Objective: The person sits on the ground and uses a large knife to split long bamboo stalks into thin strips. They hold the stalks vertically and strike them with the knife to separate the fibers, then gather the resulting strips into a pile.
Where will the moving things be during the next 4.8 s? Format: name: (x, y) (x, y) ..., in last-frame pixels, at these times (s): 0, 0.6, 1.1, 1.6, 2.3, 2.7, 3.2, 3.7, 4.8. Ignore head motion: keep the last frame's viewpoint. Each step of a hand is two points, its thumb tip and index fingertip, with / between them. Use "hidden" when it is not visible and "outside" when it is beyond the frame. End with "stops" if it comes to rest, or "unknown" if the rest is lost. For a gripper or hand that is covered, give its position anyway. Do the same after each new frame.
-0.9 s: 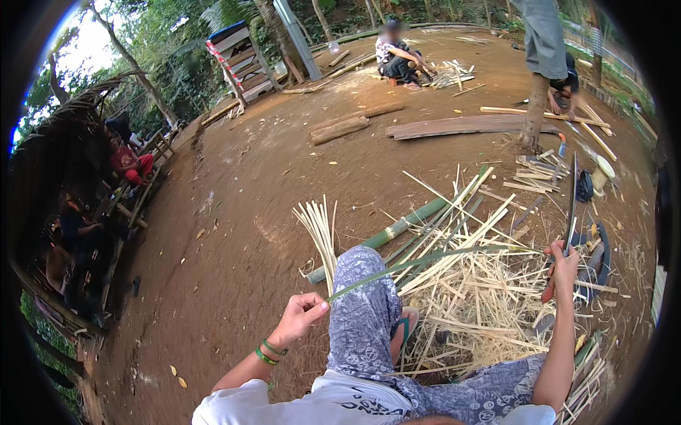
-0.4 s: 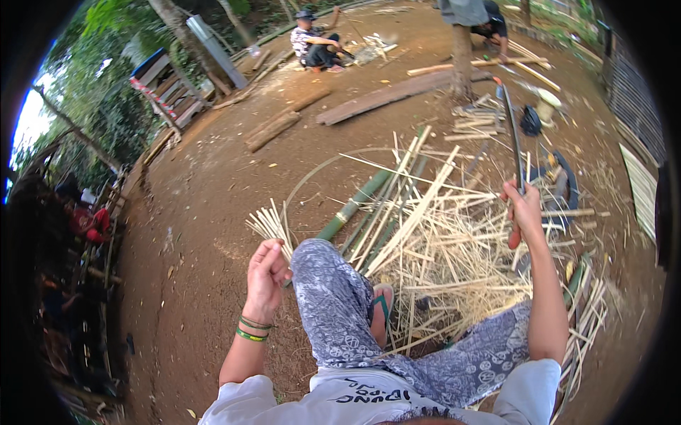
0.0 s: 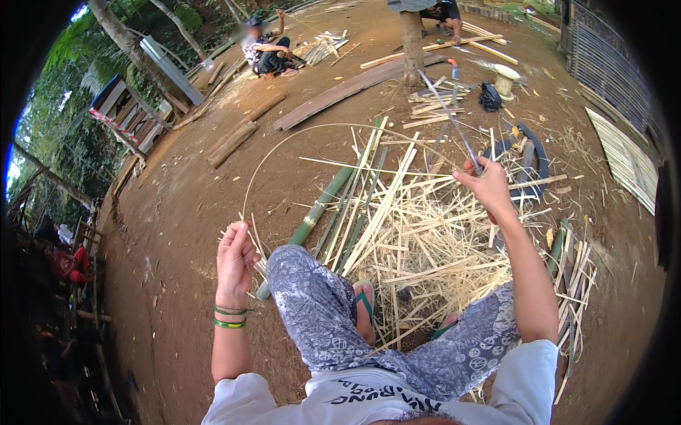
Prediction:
large knife with red handle: (466, 143) (514, 130) (521, 129) (527, 125) (517, 124) (516, 119) (535, 122) (565, 134) (544, 147)
long thin green-backed bamboo strip: (332, 124) (360, 148) (368, 124) (376, 135) (362, 124) (354, 106) (359, 108) (390, 97) (278, 116)
left hand: (241, 227)/(249, 227) (235, 228)/(233, 240) (236, 212)/(236, 228) (227, 222)/(222, 236) (219, 221)/(219, 238) (219, 210)/(221, 228) (219, 204)/(222, 225) (244, 199)/(243, 215) (253, 166)/(257, 189)
right hand: (456, 172)/(465, 172) (503, 159)/(515, 158) (508, 151)/(518, 153) (511, 148)/(519, 155) (505, 147)/(512, 155) (506, 147)/(513, 151) (518, 145)/(523, 148) (539, 144)/(544, 155) (527, 152)/(528, 155)

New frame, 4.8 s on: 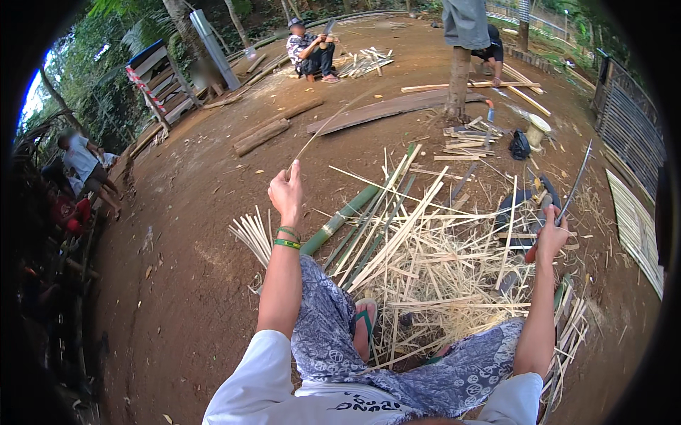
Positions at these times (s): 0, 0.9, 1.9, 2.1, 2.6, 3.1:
large knife with red handle: (566, 204) (549, 205) (543, 208) (543, 206) (545, 207) (539, 203)
long thin green-backed bamboo strip: (329, 120) (197, 159) hidden hidden (199, 202) (264, 263)
left hand: (293, 162)/(291, 186) (231, 225)/(237, 227) (235, 229)/(244, 232) (230, 225)/(242, 227) (242, 228)/(251, 236) (278, 290)/(288, 292)
right hand: (551, 206)/(551, 208) (535, 202)/(533, 203) (532, 204)/(530, 208) (531, 204)/(529, 208) (534, 205)/(533, 208) (527, 203)/(526, 209)

